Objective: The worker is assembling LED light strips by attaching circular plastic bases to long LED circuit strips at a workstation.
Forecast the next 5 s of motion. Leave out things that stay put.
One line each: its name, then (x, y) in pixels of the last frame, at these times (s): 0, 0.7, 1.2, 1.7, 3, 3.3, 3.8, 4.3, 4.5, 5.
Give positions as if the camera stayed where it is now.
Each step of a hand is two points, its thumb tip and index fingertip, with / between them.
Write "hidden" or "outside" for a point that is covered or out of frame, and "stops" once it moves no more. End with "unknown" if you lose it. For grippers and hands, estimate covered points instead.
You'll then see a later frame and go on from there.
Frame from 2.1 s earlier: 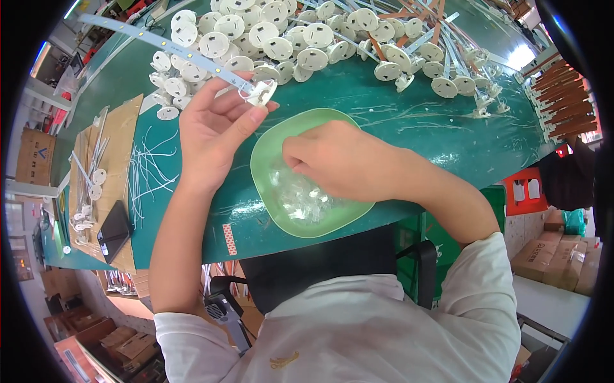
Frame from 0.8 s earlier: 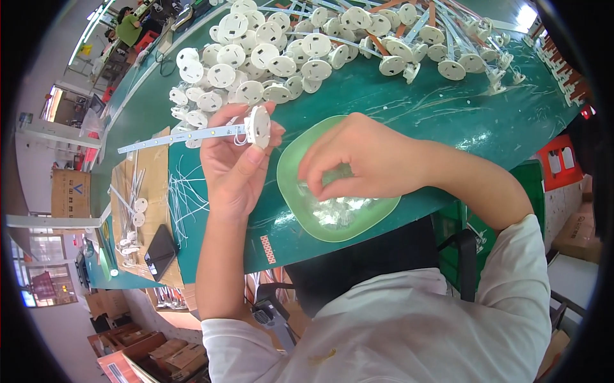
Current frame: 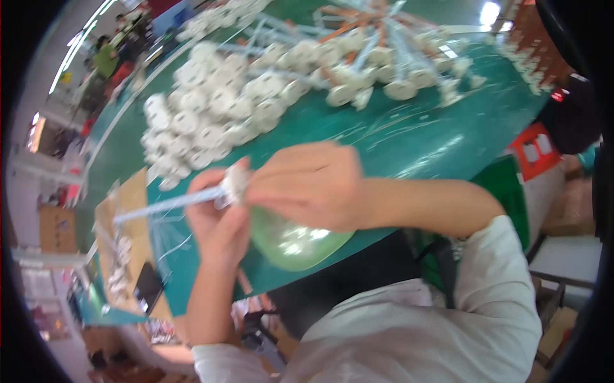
LED strip with round white base: (192, 198) (188, 197) (193, 195) (88, 223) hidden hidden hidden hidden hidden hidden
LED strip with round white base: hidden hidden hidden hidden (182, 52) (187, 50) (215, 133) (176, 140) (180, 132) (169, 141)
left hand: (237, 212)/(218, 168) (213, 195)/(203, 165) (245, 198)/(225, 168) (106, 228)/(105, 237) (228, 137)/(234, 142) (233, 146)/(239, 154) (222, 163)/(244, 123) (249, 189)/(236, 145) (249, 195)/(240, 149) (233, 169)/(222, 137)
right hand: (262, 199)/(254, 195) (263, 202)/(263, 189) (275, 199)/(261, 189) (276, 153)/(270, 149) (225, 48)/(205, 44) (219, 52)/(206, 60) (244, 172)/(244, 144) (267, 165)/(252, 160) (269, 169)/(253, 166) (268, 149)/(258, 141)

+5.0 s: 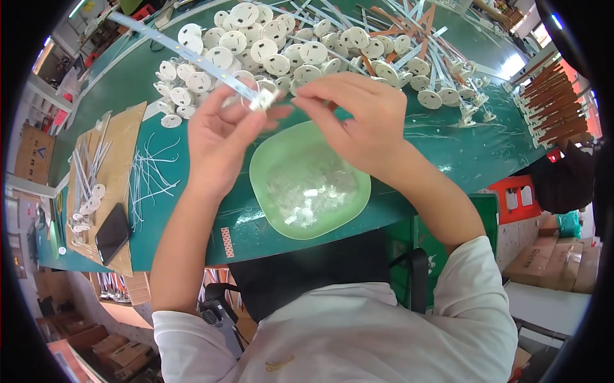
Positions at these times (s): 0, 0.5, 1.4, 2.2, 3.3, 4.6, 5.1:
LED strip with round white base: (206, 66) (198, 72) (209, 73) (222, 83) (214, 117) (212, 112) (180, 110)
left hand: (265, 116)/(261, 83) (263, 105)/(252, 83) (267, 107)/(257, 85) (235, 101)/(250, 77) (255, 131)/(240, 91) (250, 128)/(234, 92) (261, 120)/(234, 94)
right hand: (309, 107)/(305, 95) (309, 184)/(294, 166) (313, 214)/(306, 210) (283, 152)/(276, 147) (293, 129)/(292, 124) (284, 128)/(281, 123) (289, 116)/(286, 102)

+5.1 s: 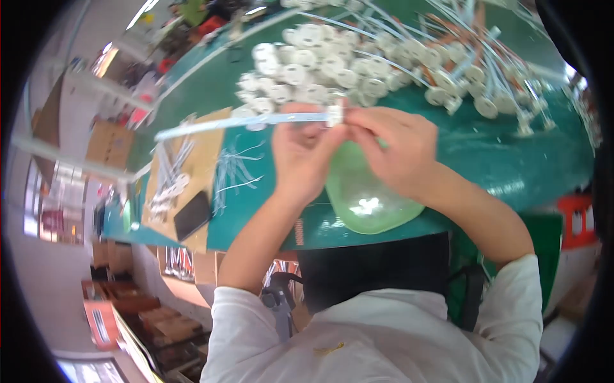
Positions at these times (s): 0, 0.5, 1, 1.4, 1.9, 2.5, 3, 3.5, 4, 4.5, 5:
LED strip with round white base: (264, 120) (138, 158) hidden hidden hidden hidden hidden hidden hidden hidden hidden
LED strip with round white base: hidden hidden hidden outside (318, 42) (298, 81) (299, 87) (271, 92) (280, 91) (278, 118) (279, 117)
left hand: (333, 129)/(309, 107) (147, 176)/(138, 179) (239, 109)/(243, 109) (330, 99)/(353, 87) (320, 111)/(338, 88) (328, 153)/(346, 115) (332, 142)/(338, 108) (323, 115)/(317, 98) (329, 120)/(324, 101) (316, 132)/(311, 106) (310, 130)/(308, 105)
right hand: (355, 127)/(351, 115) (359, 125)/(360, 119) (329, 34)/(309, 33) (372, 71)/(370, 40) (353, 116)/(339, 96) (361, 147)/(344, 141) (359, 129)/(349, 123) (369, 189)/(360, 180) (370, 170)/(362, 161) (353, 136)/(345, 130) (353, 128)/(344, 120)

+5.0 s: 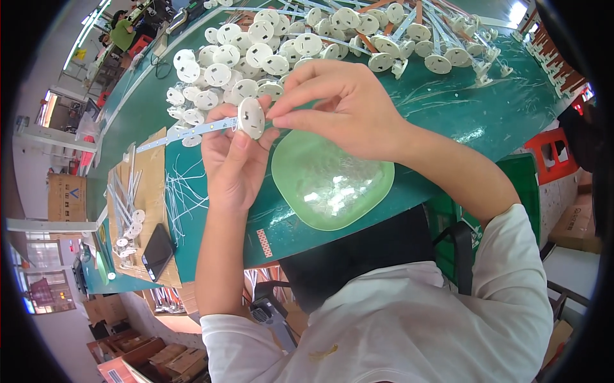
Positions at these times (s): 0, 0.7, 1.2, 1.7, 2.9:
LED strip with round white base: (203, 128) (197, 138) (196, 136) (201, 148) (190, 137)
small clear plastic tab: (269, 121) (274, 112) (276, 109) (272, 125) hidden
left hand: (240, 134)/(233, 106) (239, 139)/(231, 112) (238, 137)/(230, 110) (248, 140)/(228, 102) (271, 137)/(259, 103)
right hand: (288, 118)/(276, 112) (291, 117)/(282, 106) (293, 113)/(281, 102) (288, 124)/(286, 116) (288, 134)/(280, 127)

